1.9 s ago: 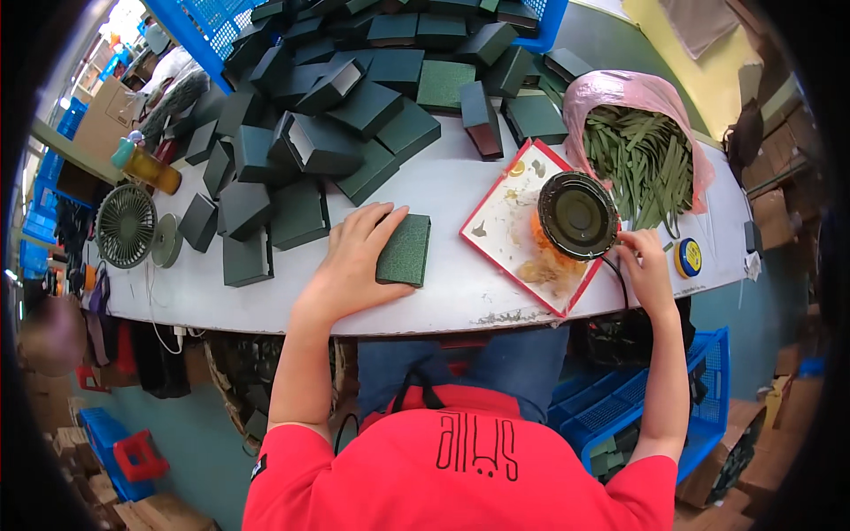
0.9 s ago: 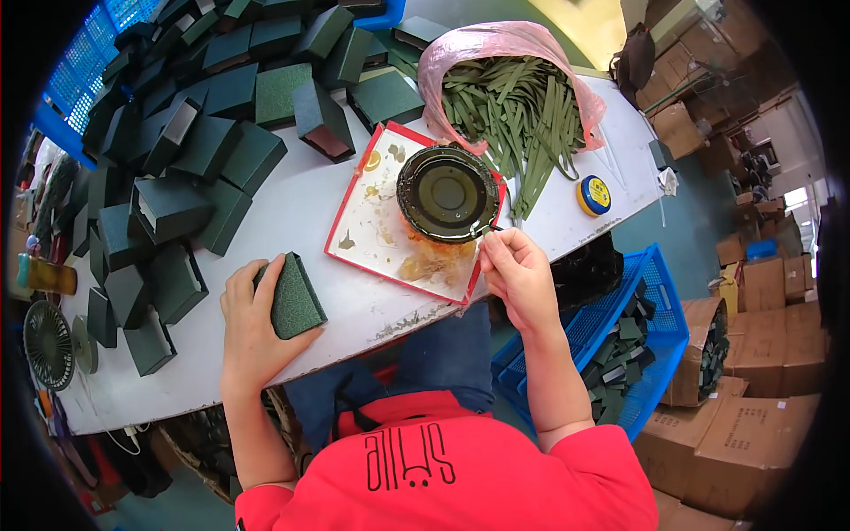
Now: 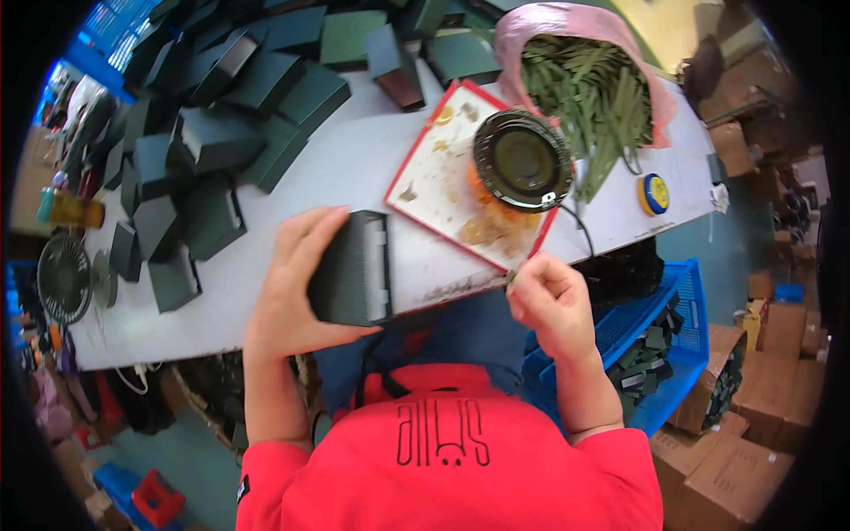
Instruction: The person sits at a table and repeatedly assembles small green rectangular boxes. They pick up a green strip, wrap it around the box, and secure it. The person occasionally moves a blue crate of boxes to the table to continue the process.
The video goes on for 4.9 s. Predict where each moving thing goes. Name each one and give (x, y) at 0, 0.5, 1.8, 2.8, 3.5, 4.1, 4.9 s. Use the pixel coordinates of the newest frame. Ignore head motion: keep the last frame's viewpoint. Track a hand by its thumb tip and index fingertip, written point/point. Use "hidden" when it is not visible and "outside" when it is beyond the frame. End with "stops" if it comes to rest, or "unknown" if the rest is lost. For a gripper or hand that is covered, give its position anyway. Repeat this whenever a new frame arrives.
dark green box: (351, 269) (395, 297) (388, 303) (392, 307) (390, 310) (411, 320) (418, 331)
green ribbon strip: (513, 277) (429, 330) (472, 314) (475, 296) (469, 306) (455, 357) (455, 352)
left hand: (366, 319)/(342, 214) (400, 341)/(408, 235) (394, 345)/(389, 247) (398, 351)/(394, 255) (393, 353)/(394, 258) (408, 359)/(423, 257) (407, 362)/(435, 288)
right hand: (517, 280)/(514, 290) (428, 331)/(439, 339) (523, 293)/(500, 267) (539, 219)/(523, 230) (538, 226)/(527, 240) (455, 299)/(459, 309) (445, 305)/(456, 321)

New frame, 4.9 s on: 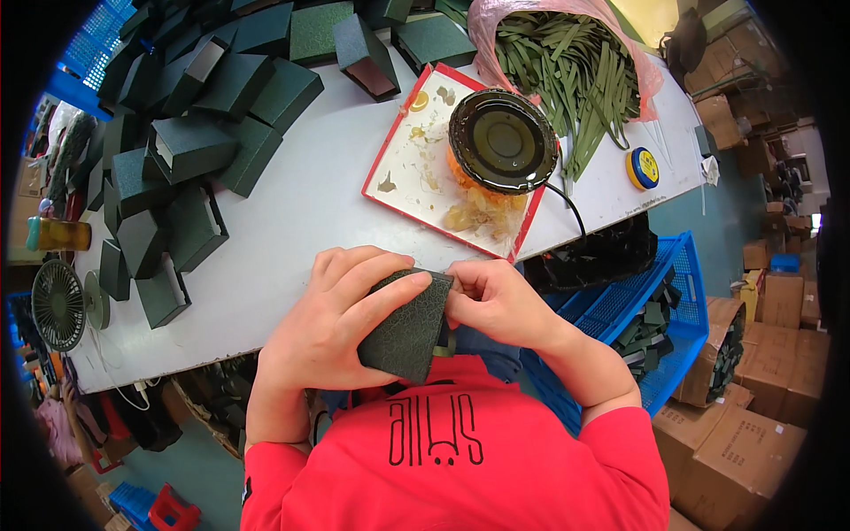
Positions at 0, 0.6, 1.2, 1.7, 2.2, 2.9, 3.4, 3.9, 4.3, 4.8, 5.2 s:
dark green box: (406, 325) (392, 330) (299, 266) (283, 259) (290, 261) (317, 261) (321, 266) (340, 269) (387, 294) (403, 309) (393, 308)
green ribbon strip: (448, 344) (477, 335) (378, 210) (251, 196) (294, 269) (318, 266) (323, 271) (329, 285) (379, 308) (396, 322) (387, 324)
green ribbon strip: hidden hidden hidden hidden (603, 121) (563, 285) (528, 194) (535, 239) (423, 322) (430, 330) (443, 334)
left hand: (399, 358)/(420, 279) (394, 370)/(403, 274) (323, 307)/(291, 225) (243, 267)/(232, 274) (313, 308)/(309, 240) (332, 298)/(311, 216) (333, 303)/(318, 220) (365, 313)/(336, 210) (403, 345)/(400, 225) (406, 345)/(430, 249) (406, 344)/(413, 251)
right hand: (434, 295)/(446, 311) (596, 233)/(583, 229) (591, 202)/(589, 202) (585, 170)/(581, 157) (605, 116)/(608, 109) (566, 200)/(560, 206) (537, 187)/(535, 203) (536, 247)/(536, 251) (427, 324)/(440, 328) (421, 332)/(441, 339) (428, 310)/(433, 339)

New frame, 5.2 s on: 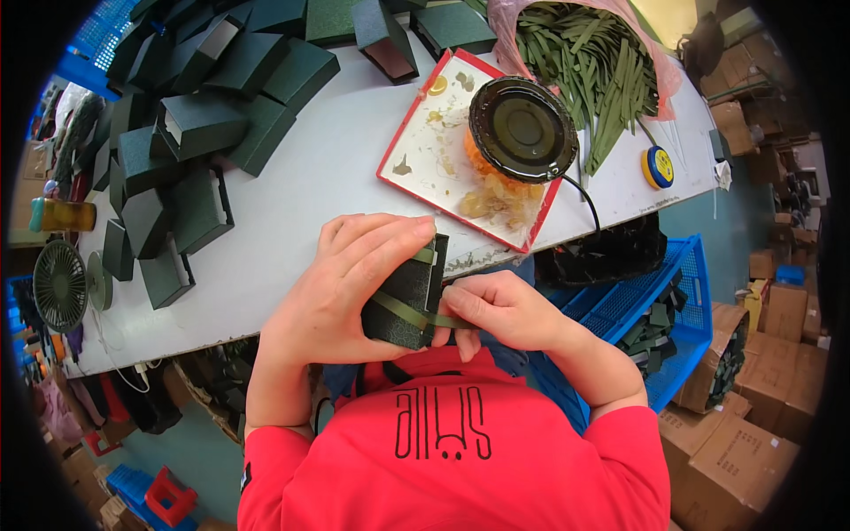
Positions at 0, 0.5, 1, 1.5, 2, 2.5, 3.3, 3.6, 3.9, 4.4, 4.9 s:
dark green box: (405, 293) (399, 272) (392, 286) (375, 281) (385, 282) (393, 290) (406, 303) (411, 312) (412, 309) (420, 314) (403, 291)
green ribbon strip: (398, 309) (394, 294) (378, 306) (362, 298) (373, 300) (381, 306) (395, 317) (404, 327) (410, 328) (419, 332) (397, 314)
green ribbon strip: (454, 323) (453, 296) (484, 290) (497, 279) (492, 267) (492, 269) (464, 341) (463, 344) (453, 331) (453, 334) (473, 289)
left hand: (416, 331)/(430, 234) (413, 314)/(419, 210) (409, 339)/(403, 222) (391, 331)/(375, 222) (399, 333)/(391, 223) unknown
right hand: (440, 297)/(443, 327) (489, 263)/(473, 268) (547, 259)/(519, 239) (577, 214)/(561, 209) (548, 188)/(538, 198) (545, 188)/(541, 204) (446, 272)/(452, 281) (442, 279)/(454, 290) (446, 272)/(446, 289) (440, 277)/(448, 289) (492, 267)/(489, 265)

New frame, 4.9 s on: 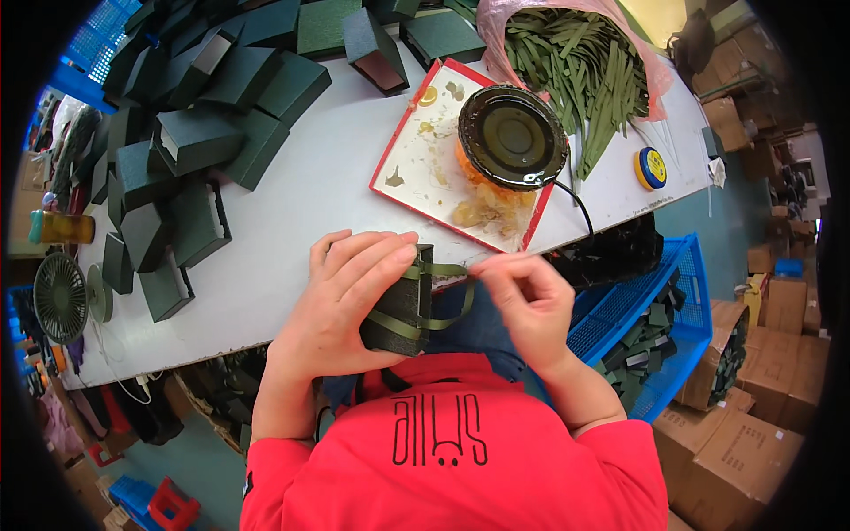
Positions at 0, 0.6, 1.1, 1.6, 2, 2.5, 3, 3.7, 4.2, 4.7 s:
dark green box: (398, 301) (386, 298) (206, 360) hidden hidden hidden hidden hidden hidden hidden
dark green box: (166, 289) (166, 289) (166, 289) (166, 289) (198, 285) (265, 296) (354, 284) (357, 279) (390, 305) (394, 315)
dark green box: (199, 226) (199, 226) (199, 226) (199, 226) (207, 219) (247, 209) (274, 212) stops
green ribbon strip: (393, 324) (385, 321) (202, 355) hidden hidden hidden hidden hidden hidden hidden
green ribbon strip: (467, 297) (455, 292) (232, 290) hidden hidden hidden hidden hidden hidden hidden
green ribbon strip: hidden hidden hidden hidden (577, 167) (595, 166) (533, 201) (533, 192) (437, 320) (429, 336)
left hand: (403, 337)/(417, 253) (401, 336)/(403, 247) (235, 381)/(201, 340) (179, 304)/(152, 275) (219, 309)/(182, 273) (280, 323)/(242, 254) (358, 328)/(354, 243) (364, 322)/(347, 231) (396, 346)/(402, 241) (398, 354)/(411, 254)
right hand: (486, 275)/(483, 273) (508, 263)/(499, 272) (568, 232)/(562, 228) (591, 201)/(593, 195) (584, 201)/(575, 191) (625, 205)/(634, 196) (540, 206)/(532, 210) (536, 196)/(539, 210) (444, 324)/(454, 325) (421, 341)/(438, 348)

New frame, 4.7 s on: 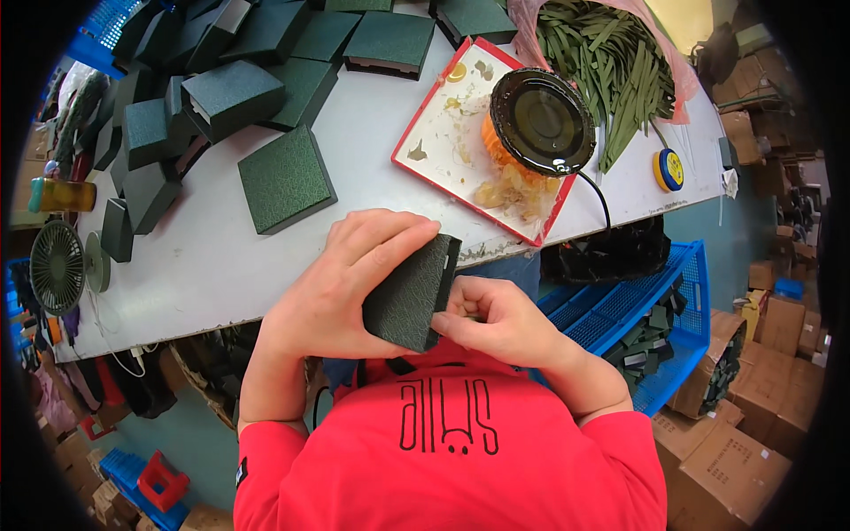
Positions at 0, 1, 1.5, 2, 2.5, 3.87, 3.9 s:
dark green box: (412, 293) (421, 275) (417, 273) (360, 288) (389, 289) (416, 302) (416, 303)
green ribbon strip: (442, 319) (459, 295) (470, 295) (488, 274) (504, 268) (481, 335) (482, 336)
left hand: (410, 335)/(434, 230) (407, 314)/(434, 219) (414, 317)/(420, 208) (366, 331)/(362, 231) (389, 331)/(400, 235) (412, 348)/(437, 236) (412, 348)/(437, 237)
right hand: (434, 323)/(450, 331) (471, 263)/(470, 268) (473, 306)/(449, 307) (590, 228)/(574, 212) (560, 192)/(542, 198) (467, 273)/(473, 289) (465, 273)/(473, 289)

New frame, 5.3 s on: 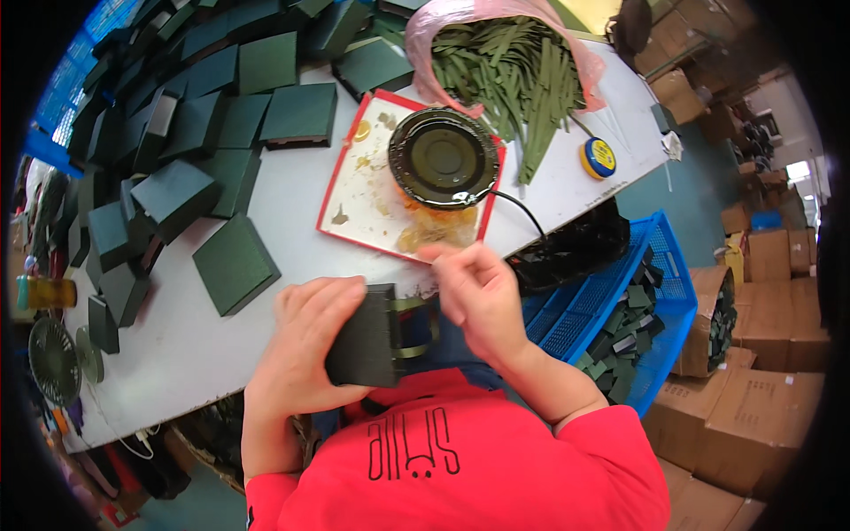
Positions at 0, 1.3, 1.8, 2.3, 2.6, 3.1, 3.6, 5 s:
dark green box: (363, 336) (290, 297) (299, 304) (302, 307) (320, 324) (430, 386) (320, 308) (350, 323)
green ribbon strip: (433, 329) (243, 294) (273, 301) (275, 301) (304, 322) (424, 377) (313, 309) (338, 327)
green ribbon strip: hidden (530, 150) (540, 162) (548, 195) (545, 236) (464, 283) (485, 221) (397, 333)
left hand: (365, 377)/(361, 288) (308, 340)/(300, 312) (320, 342)/(311, 279) (324, 345)/(310, 278) (340, 366)/(321, 282) (419, 449)/(459, 332) (344, 351)/(321, 264) (370, 366)/(357, 269)
right hand: (452, 262)/(453, 270) (528, 126)/(533, 133) (536, 135)/(542, 123) (558, 189)/(546, 160) (534, 262)/(527, 263) (453, 302)/(436, 288) (484, 228)/(476, 236) (404, 337)/(410, 344)

